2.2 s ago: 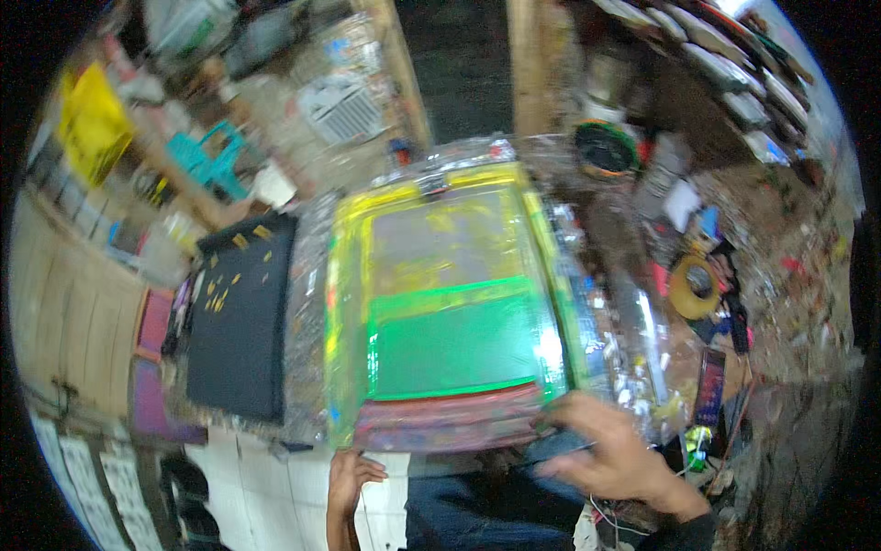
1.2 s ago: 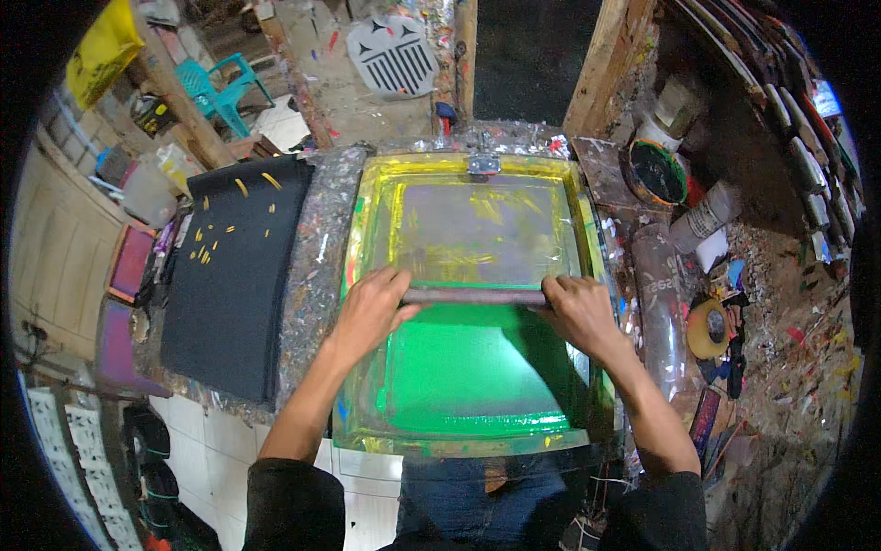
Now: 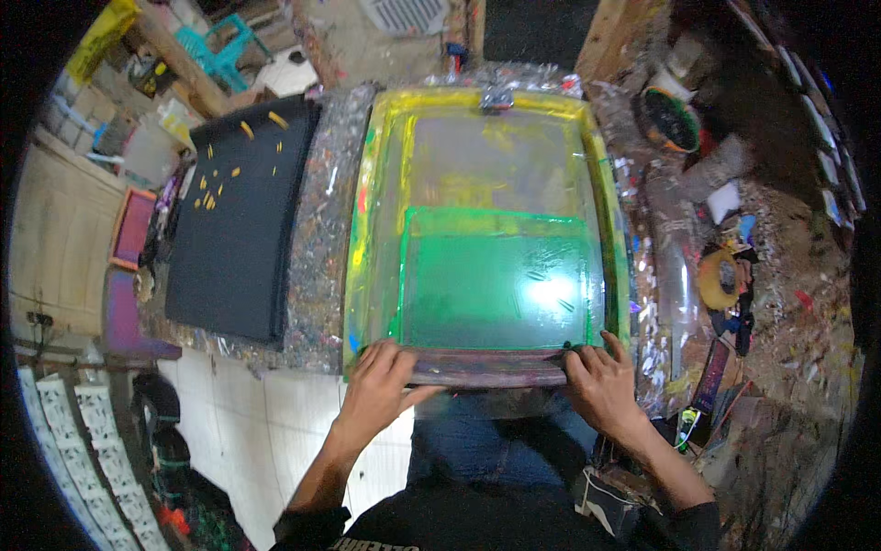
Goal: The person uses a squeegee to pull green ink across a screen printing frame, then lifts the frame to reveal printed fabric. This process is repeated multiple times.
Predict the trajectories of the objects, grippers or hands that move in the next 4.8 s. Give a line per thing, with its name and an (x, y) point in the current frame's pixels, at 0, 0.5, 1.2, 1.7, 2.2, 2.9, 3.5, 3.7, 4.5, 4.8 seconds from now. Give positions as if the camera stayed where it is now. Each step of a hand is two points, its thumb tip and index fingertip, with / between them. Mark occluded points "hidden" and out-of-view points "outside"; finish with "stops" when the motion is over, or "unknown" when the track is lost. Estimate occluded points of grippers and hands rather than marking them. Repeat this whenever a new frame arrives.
wooden squeegee: (487, 368) (462, 357) outside outside (451, 262) (469, 348) (479, 310) (471, 346) (488, 211) (477, 315)
screen printing frame: (489, 234) (480, 208) (445, 8) outside (475, 171) (475, 206) (473, 218) stops
black printed fabric sheet: hidden hidden (483, 237) (289, 241) (213, 243) stops
left hand: (428, 397)/(408, 364) (357, 369)/(260, 308) (415, 143)/(409, 121) (159, 237)/(151, 237) (292, 342)/(262, 298) (359, 362)/(362, 352) (368, 376)/(324, 334) (371, 377)/(333, 333) (415, 230)/(401, 208) (407, 325)/(386, 307)
right hand: (571, 380)/(573, 361) (489, 376)/(551, 339) unknown

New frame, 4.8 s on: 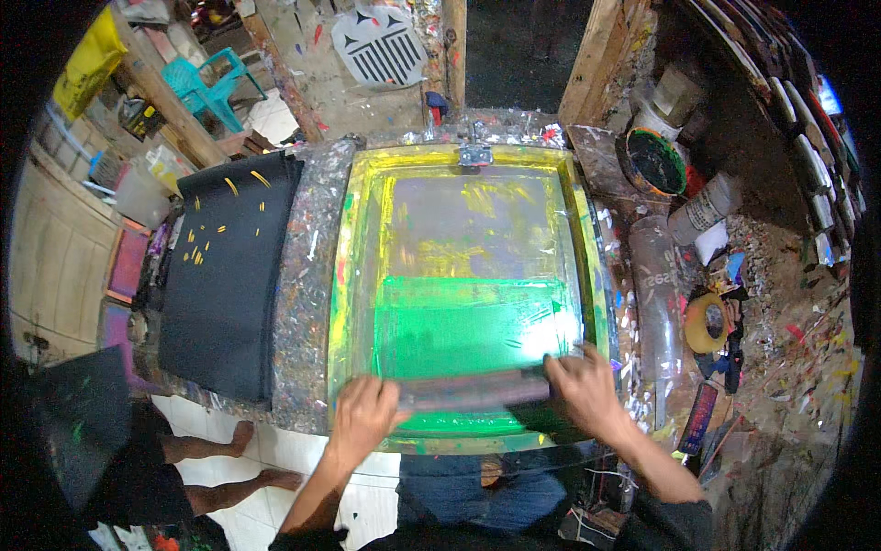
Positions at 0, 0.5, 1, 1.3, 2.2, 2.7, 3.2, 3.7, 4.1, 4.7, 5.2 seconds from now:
wooden squeegee: (474, 391) (484, 344) (470, 289) (473, 403) (460, 399) outside outside (445, 144) (476, 424) stops
screen printing frame: (468, 289) (468, 289) (468, 289) (468, 289) (486, 286) (458, 67) (441, 44) (480, 220) (479, 278) stops
black printed fabric sheet: hidden hidden hidden hidden hidden (474, 294) (302, 324) (230, 332) stops
left hand: (406, 403)/(385, 388) (421, 344)/(404, 315) (413, 309)/(392, 281) (408, 414)/(389, 391) (325, 434)/(225, 376) (403, 195)/(399, 168) (181, 292)/(176, 285) (261, 394)/(223, 348) (375, 447)/(353, 413) (384, 447)/(351, 414) (383, 442)/(354, 412)
right hand: (551, 372)/(549, 359) (547, 373)/(567, 360) (531, 301)/(548, 284) (560, 398)/(557, 386) (499, 438)/(591, 408) outside unknown

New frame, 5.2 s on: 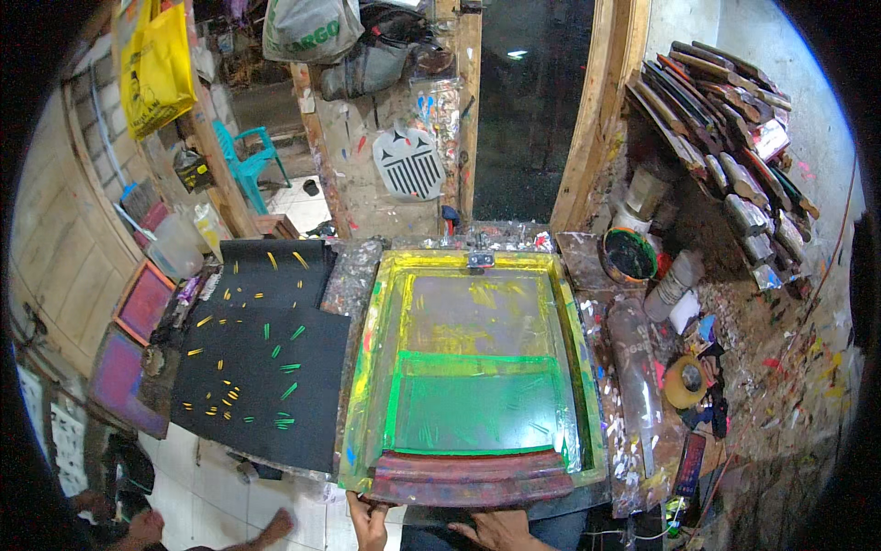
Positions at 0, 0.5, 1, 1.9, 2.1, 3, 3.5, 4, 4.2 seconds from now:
wooden squeegee: (472, 479) (469, 479) (476, 473) (480, 464) (476, 409) (486, 469) (497, 291) (456, 79) (470, 62)
screen printing frame: (474, 366) (475, 369) (471, 371) (471, 371) (473, 374) (479, 369) (482, 345) (460, 183) (474, 166)
black printed fabric sheet: (488, 463) (488, 463) (488, 463) (488, 463) (488, 463) (488, 463) (488, 463) (472, 377) (451, 374)
left hand: (384, 504)/(359, 476) (370, 483)/(371, 480) (376, 486)/(376, 487) (372, 492)/(375, 493) (368, 488)/(376, 492) (363, 481)/(367, 483) (323, 389)/(318, 373) (416, 292)/(416, 266) (414, 266)/(408, 255)
right hand: (455, 526)/(468, 511) (465, 509)/(472, 487) (487, 475)/(489, 462) (486, 461)/(497, 453) (482, 412)/(494, 397) (468, 481)/(498, 464) (467, 321)/(556, 299) (479, 77)/(546, 84) (499, 50)/(563, 52)

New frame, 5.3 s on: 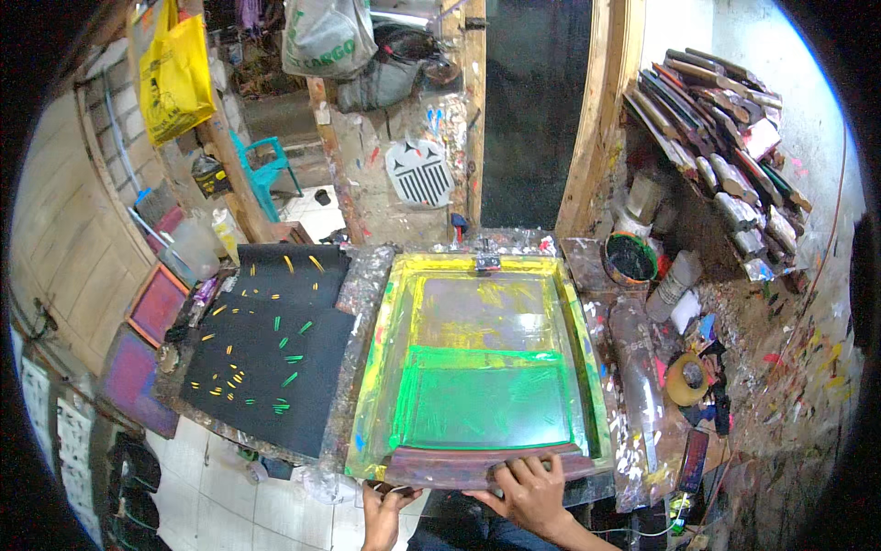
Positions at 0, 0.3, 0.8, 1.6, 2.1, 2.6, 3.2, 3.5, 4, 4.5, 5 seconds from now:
wooden squeegee: (486, 468) (482, 473) (485, 474) (485, 474) (485, 474) (484, 446) (487, 426) (471, 377) (479, 457) (483, 427) (482, 387)
right hand: (471, 494)/(503, 479) (466, 510)/(487, 491) (455, 514)/(465, 500) (446, 521)/(467, 499) (500, 527)/(516, 495) (562, 452)/(555, 442) (558, 419)/(554, 406) (529, 378)/(538, 361) (535, 462)/(555, 445) (551, 422)/(548, 414) (548, 394)/(549, 379)

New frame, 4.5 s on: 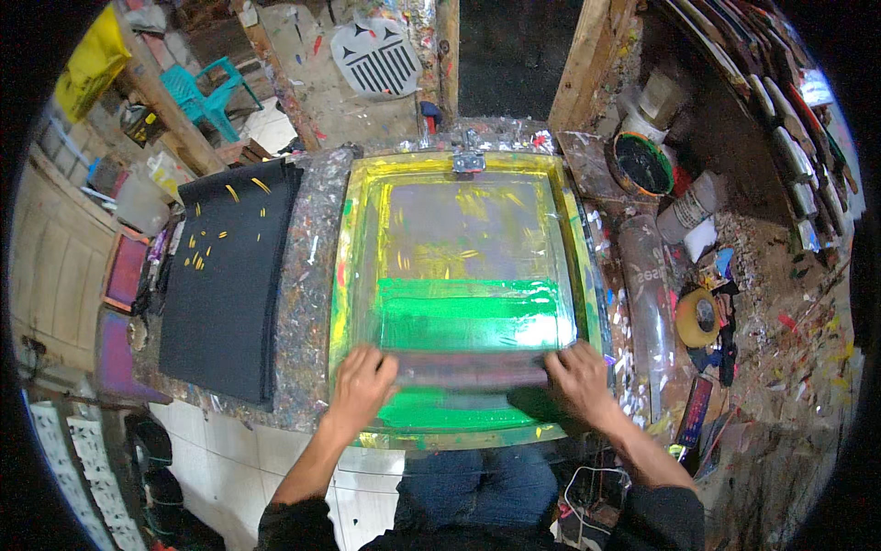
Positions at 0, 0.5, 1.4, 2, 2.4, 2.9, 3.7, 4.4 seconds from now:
wooden squeegee: (471, 371) (468, 320) (475, 438) outside outside (433, 102) (468, 420) (468, 420)
screen printing frame: (468, 292) (468, 292) (475, 293) (449, 67) (462, 44) (459, 189) (466, 283) (465, 289)
black printed fabric sheet: hidden hidden hidden (464, 306) (406, 286) (226, 322) stops
left hand: (398, 377)/(387, 360) (396, 334)/(387, 313) (371, 447)/(283, 394) (392, 203)/(387, 185) (269, 222)/(262, 213) (189, 367)/(160, 346) (377, 452)/(359, 424) (374, 451)/(366, 425)
right hand: (551, 365)/(548, 356) (548, 328)/(550, 311) (478, 456)/(527, 427) outside/(640, 16) outside (500, 152)/(639, 123) (450, 470)/(463, 440) (451, 484)/(461, 455)

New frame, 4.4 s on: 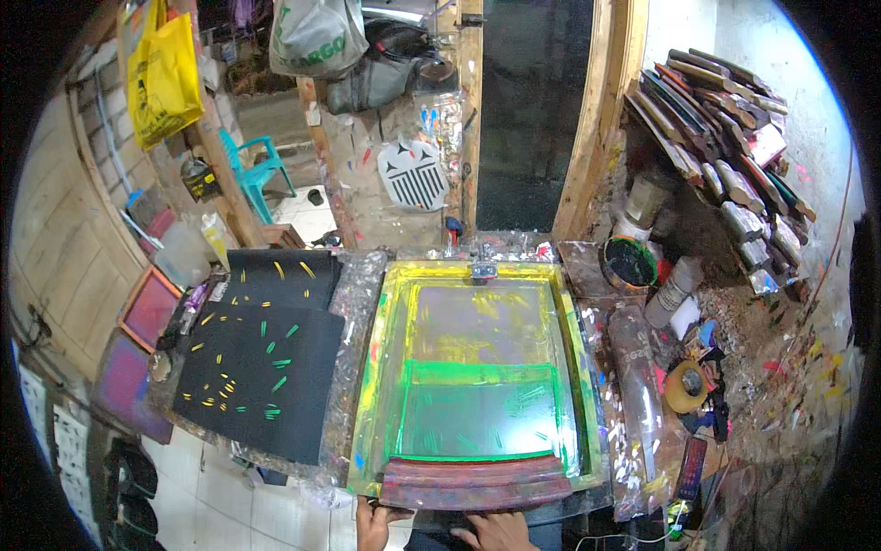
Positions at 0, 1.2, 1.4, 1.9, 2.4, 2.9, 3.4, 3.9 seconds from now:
wooden squeegee: (475, 484) (483, 388) (480, 466) (478, 449) (477, 407) (473, 486) (467, 472) (490, 149)
screen printing frame: (476, 372) (478, 372) (478, 372) (478, 372) (478, 372) (478, 372) (486, 367) (477, 221)
left hand: (384, 505)/(379, 483) (425, 394)/(416, 374) (426, 462)/(408, 442) (414, 454)/(408, 431) (421, 414)/(412, 388) (410, 511)/(402, 472) (385, 486)/(305, 426) (419, 289)/(411, 271)
right hand: (455, 538)/(466, 514) (545, 387)/(550, 377) (551, 454)/(547, 444) (552, 449)/(552, 438) (543, 404)/(542, 392) (545, 484)/(547, 474) (500, 483)/(542, 462) (517, 145)/(609, 192)

